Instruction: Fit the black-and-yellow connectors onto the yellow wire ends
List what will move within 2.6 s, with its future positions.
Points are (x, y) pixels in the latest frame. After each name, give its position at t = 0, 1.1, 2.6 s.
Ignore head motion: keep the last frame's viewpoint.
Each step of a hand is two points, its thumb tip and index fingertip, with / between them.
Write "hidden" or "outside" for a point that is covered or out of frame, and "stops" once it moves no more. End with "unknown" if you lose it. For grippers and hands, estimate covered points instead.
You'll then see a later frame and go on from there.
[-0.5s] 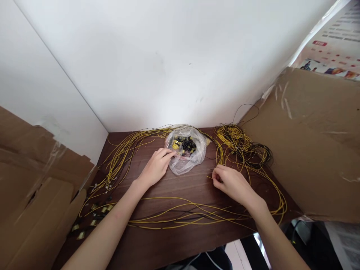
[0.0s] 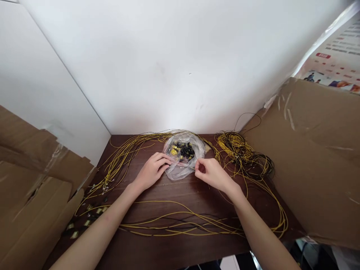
single yellow wire: (228, 201) (224, 194) (226, 191)
small black connector: hidden (168, 159) (172, 164)
left hand: (169, 165)/(174, 164) (165, 161)/(169, 158) (171, 166)/(175, 163)
right hand: (199, 172)/(197, 173) (171, 161)/(169, 162) (175, 165)/(174, 173)

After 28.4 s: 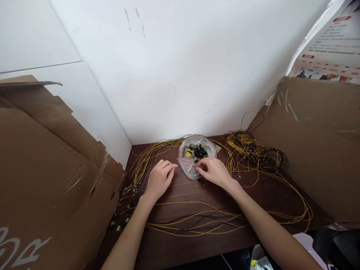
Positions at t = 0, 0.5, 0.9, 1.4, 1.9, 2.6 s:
left hand: (174, 169)/(179, 168) (182, 174)/(187, 173) (190, 174)/(193, 173) (188, 173)/(187, 174) (188, 173)/(190, 172) (191, 175)/(194, 175)
right hand: (199, 167)/(199, 168) (200, 165)/(199, 167) (196, 170)/(194, 171) (194, 174)/(193, 176) (193, 174)/(192, 176) (199, 168)/(199, 170)

